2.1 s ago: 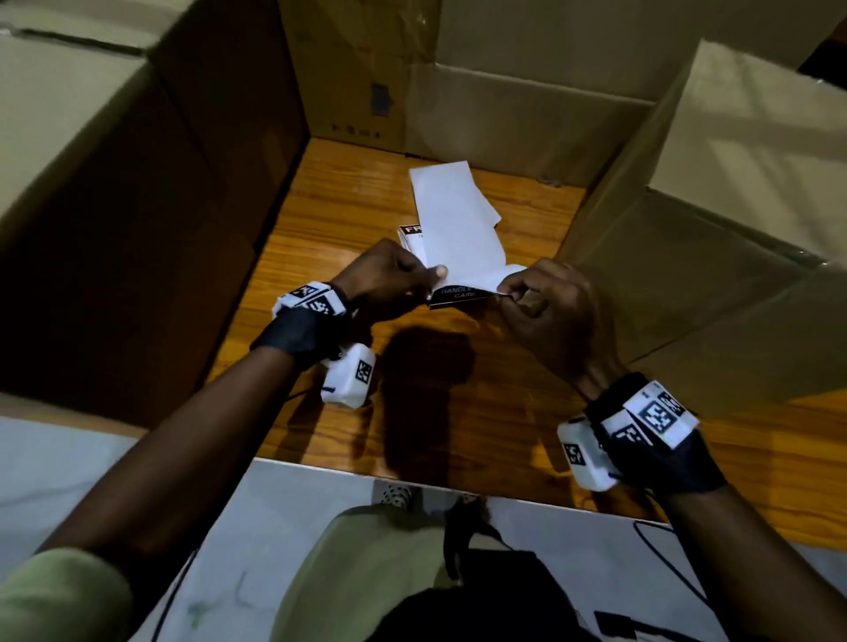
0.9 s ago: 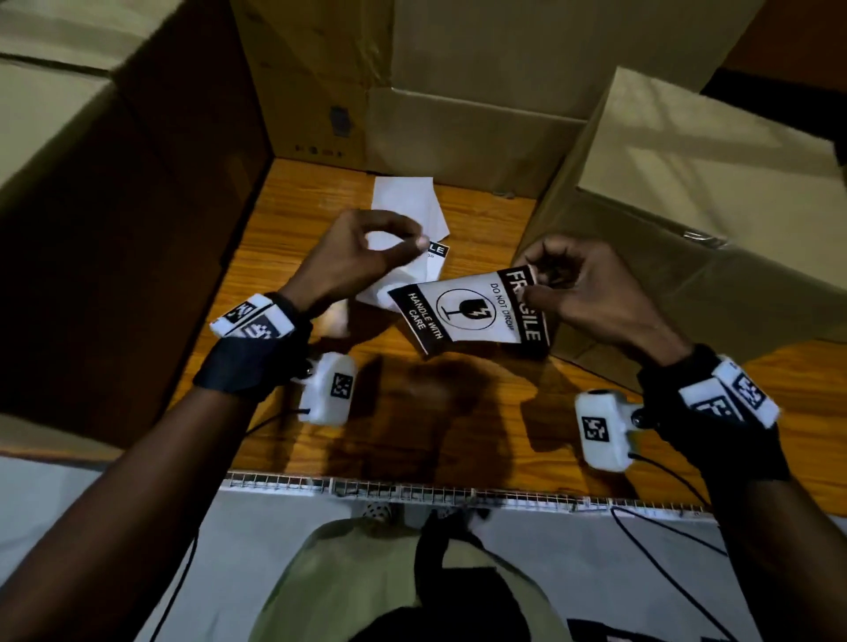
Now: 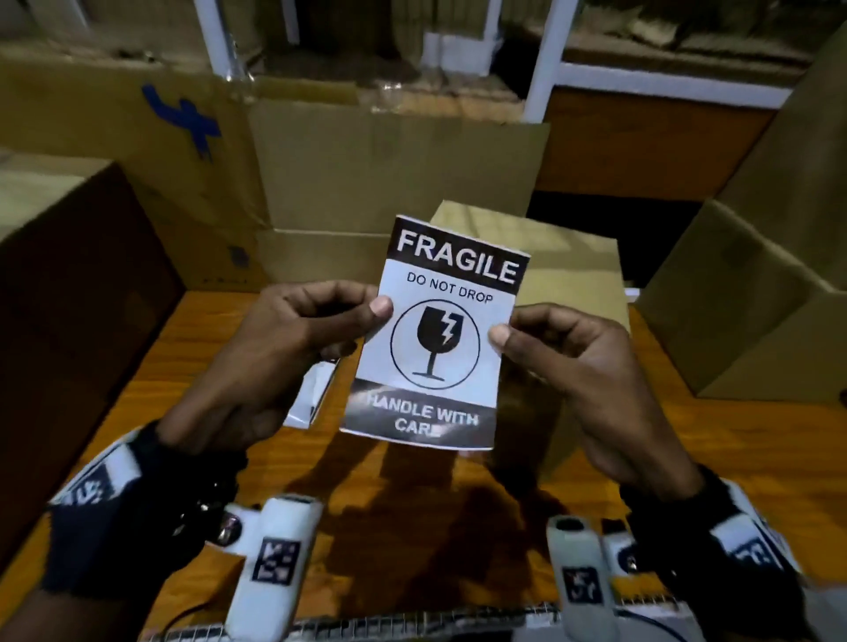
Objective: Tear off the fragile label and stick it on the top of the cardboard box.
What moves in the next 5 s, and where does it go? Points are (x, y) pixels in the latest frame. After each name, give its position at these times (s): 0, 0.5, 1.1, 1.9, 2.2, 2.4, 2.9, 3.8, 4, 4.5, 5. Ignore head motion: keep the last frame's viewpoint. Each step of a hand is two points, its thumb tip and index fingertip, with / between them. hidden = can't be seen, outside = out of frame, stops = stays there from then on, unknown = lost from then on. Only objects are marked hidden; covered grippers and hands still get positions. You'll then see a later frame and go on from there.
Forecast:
fragile label sticker: (437, 334) (494, 200) (463, 251) (462, 258) (463, 263) stops
left hand: (385, 311)/(390, 315) (454, 194)/(453, 187) (435, 231)/(421, 205) (436, 250)/(423, 215) (435, 255)/(422, 220) (435, 254)/(421, 220) (429, 255)/(417, 220) (445, 261)/(450, 239) (434, 272)/(451, 235) (431, 288)/(461, 232) (436, 245)/(448, 221)
right hand: (500, 339)/(495, 327) (545, 206)/(542, 208) (498, 238)/(523, 219) (492, 252)/(516, 226) (493, 255)/(518, 233) (494, 257)/(518, 235) (491, 261)/(514, 237) (485, 254)/(481, 235) (477, 269)/(475, 248) (464, 293)/(484, 238) (471, 285)/(486, 243)

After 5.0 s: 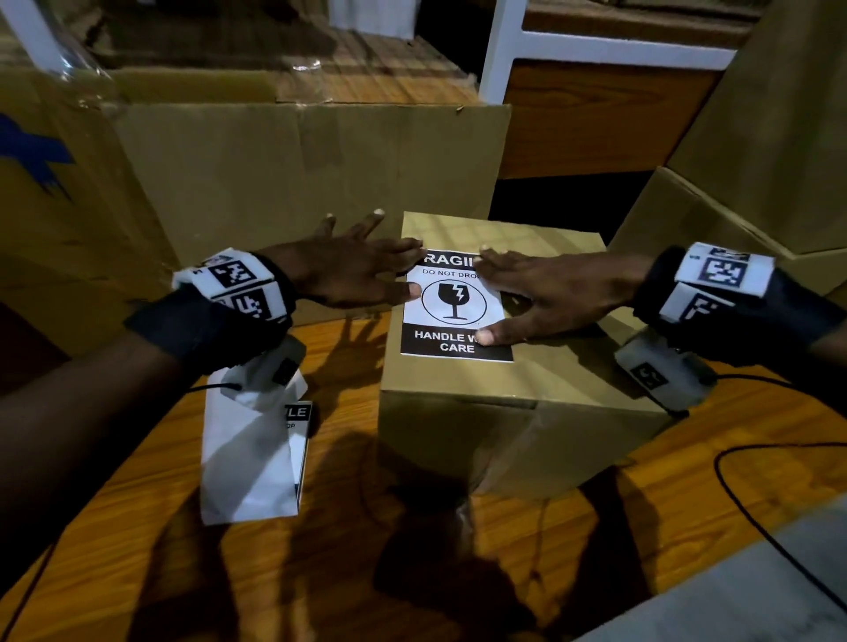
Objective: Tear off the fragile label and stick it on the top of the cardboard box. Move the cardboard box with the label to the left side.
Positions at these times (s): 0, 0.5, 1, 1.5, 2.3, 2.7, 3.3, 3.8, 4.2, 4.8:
fragile label sticker: (455, 303) (453, 307) (455, 309) outside hidden hidden hidden hidden hidden hidden
small cardboard box: (510, 364) (510, 364) (512, 371) (590, 562) outside hidden outside outside outside outside
left hand: (427, 287)/(422, 244) (407, 357)/(421, 246) (440, 296)/(437, 272) (452, 499)/(387, 309) unknown
right hand: (485, 338)/(473, 265) (500, 370)/(484, 258) (573, 320)/(608, 265) (700, 492)/(780, 321) unknown

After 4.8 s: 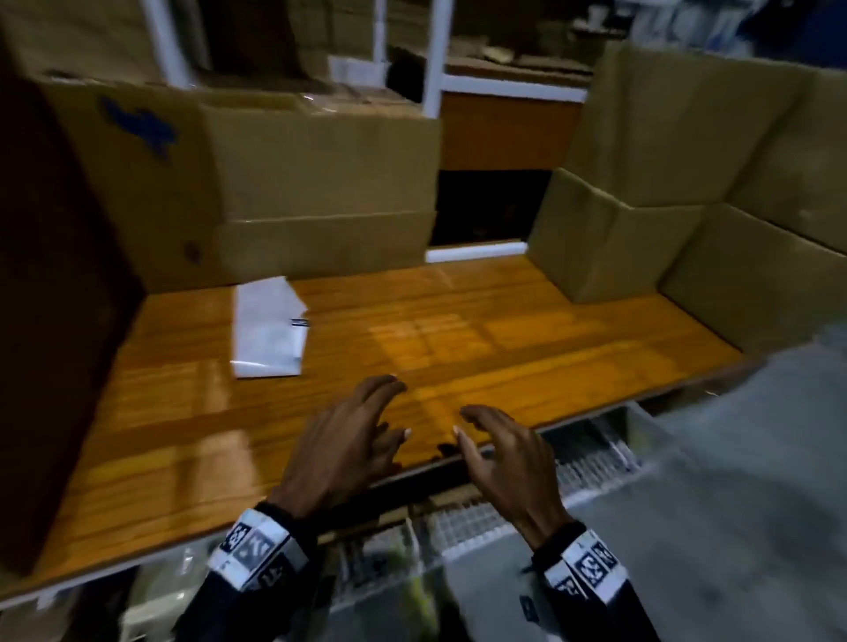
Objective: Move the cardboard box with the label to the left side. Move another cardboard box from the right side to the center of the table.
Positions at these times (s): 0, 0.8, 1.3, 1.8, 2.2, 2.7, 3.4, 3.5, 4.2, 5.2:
small cardboard box: (675, 130) (675, 130) (672, 139) (665, 134) (628, 127) (489, 271) (442, 247) (437, 247) (414, 249) (392, 244)
left hand: (413, 435)/(410, 389) (640, 228)/(631, 203) (714, 132)/(712, 63) (723, 102)/(710, 50) (707, 119)/(666, 58) (497, 248)/(446, 183) (432, 223)/(391, 205) (427, 223)/(381, 206) (374, 239)/(352, 213) (254, 358)/(239, 367)
right hand: (455, 434)/(456, 413) (732, 234)/(730, 235) (765, 137)/(775, 122) (766, 97)/(788, 53) (736, 110)/(772, 50) (556, 219)/(567, 163) (507, 225)/(487, 201) (499, 223)/(481, 198) (446, 223)/(464, 208) (274, 367)/(290, 342)

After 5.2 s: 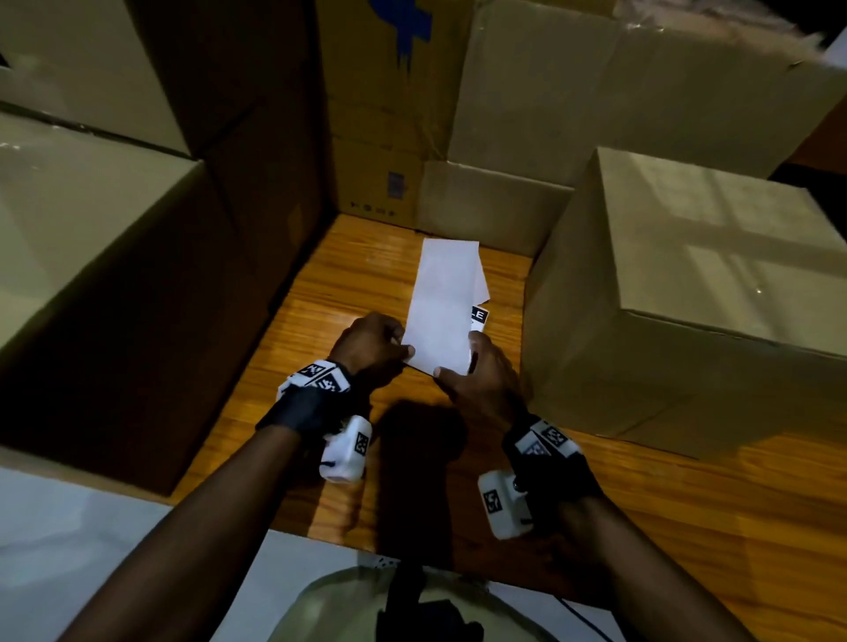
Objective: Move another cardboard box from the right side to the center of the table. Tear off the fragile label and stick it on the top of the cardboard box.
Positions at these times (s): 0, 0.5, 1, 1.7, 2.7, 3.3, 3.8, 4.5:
fragile label sticker: hidden (432, 329) (425, 338) (427, 345) (425, 349) (428, 350) (427, 372) (418, 377)
white label backing strip: (445, 302) (440, 273) (434, 266) (427, 263) (429, 252) (431, 265) (422, 278) (418, 289)
left hand: (414, 348)/(396, 352) (406, 258)/(402, 257) (411, 268)/(401, 272) (407, 280)/(389, 300) (415, 268)/(409, 288) (406, 263)/(396, 277) (388, 275)/(363, 306) (395, 317)/(375, 330)
right hand: (432, 370)/(458, 338) (477, 294)/(476, 297) (471, 284)/(485, 262) (424, 318)/(426, 292) (430, 308)/(424, 294) (448, 320)/(437, 312) (448, 357)/(438, 351) (456, 376)/(440, 375)

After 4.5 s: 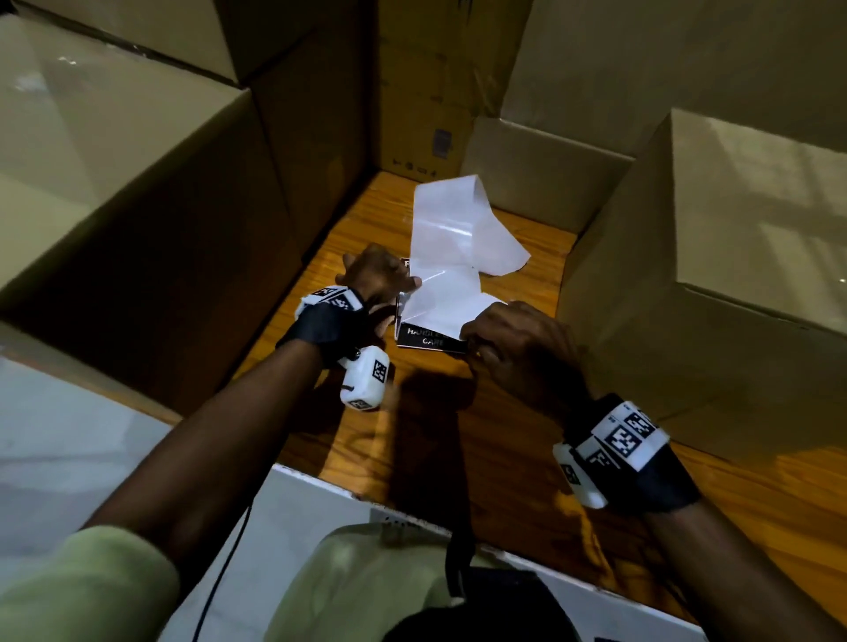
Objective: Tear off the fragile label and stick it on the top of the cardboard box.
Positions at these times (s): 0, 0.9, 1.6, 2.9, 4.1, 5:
fragile label sticker: (443, 338) (474, 367) (491, 321) outside (773, 185) (758, 189)
white label backing strip: (453, 252) (440, 247) (445, 295) stops
left hand: (427, 278)/(404, 289) (426, 270)/(407, 266) (480, 277)/(475, 279) (825, 99)/(808, 86) (723, 153)/(717, 143) (709, 166)/(701, 149)
right hand: (483, 342)/(467, 338) (518, 314)/(503, 308) (544, 294)/(537, 238) outside outside (830, 195)/outside

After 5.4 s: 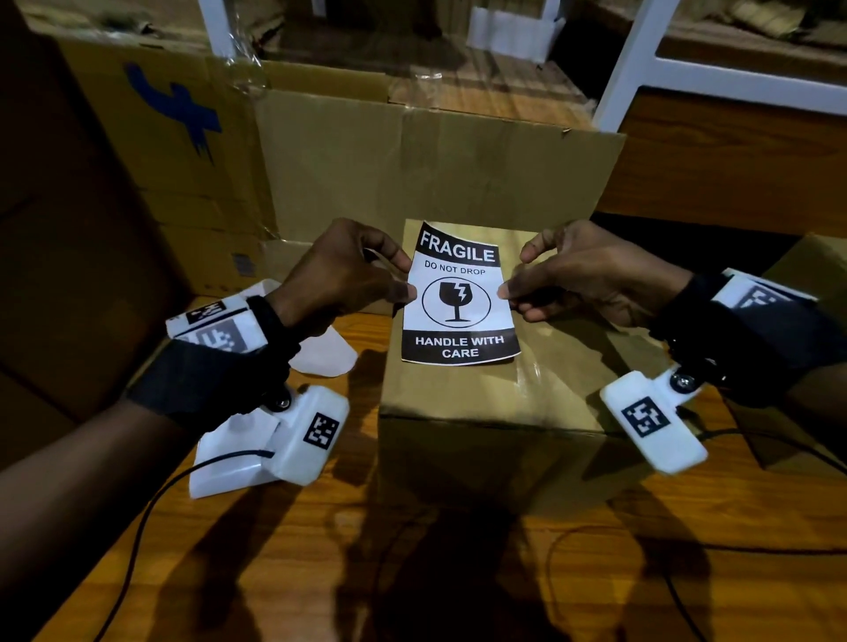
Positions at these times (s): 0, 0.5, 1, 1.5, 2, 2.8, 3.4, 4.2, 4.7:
small cardboard box: (516, 384) (516, 384) (516, 384) (516, 384) (516, 384) (516, 384) (506, 380) (516, 613) hidden
fragile label sticker: (458, 297) (456, 298) (456, 304) (457, 313) (455, 310) (454, 298) (450, 305) (384, 629) outside
left hand: (414, 295)/(408, 275) (425, 292)/(409, 268) (423, 310)/(425, 253) (435, 377)/(441, 265) (438, 327)/(432, 249) (447, 298)/(435, 246) (416, 302)/(430, 291) (374, 561)/(346, 459) outside
right hand: (502, 297)/(515, 256) (494, 303)/(510, 263) (494, 287)/(480, 255) (500, 372)/(483, 271) (469, 315)/(464, 247) (474, 326)/(462, 263) (591, 347)/(617, 298) (626, 603)/(716, 496) outside

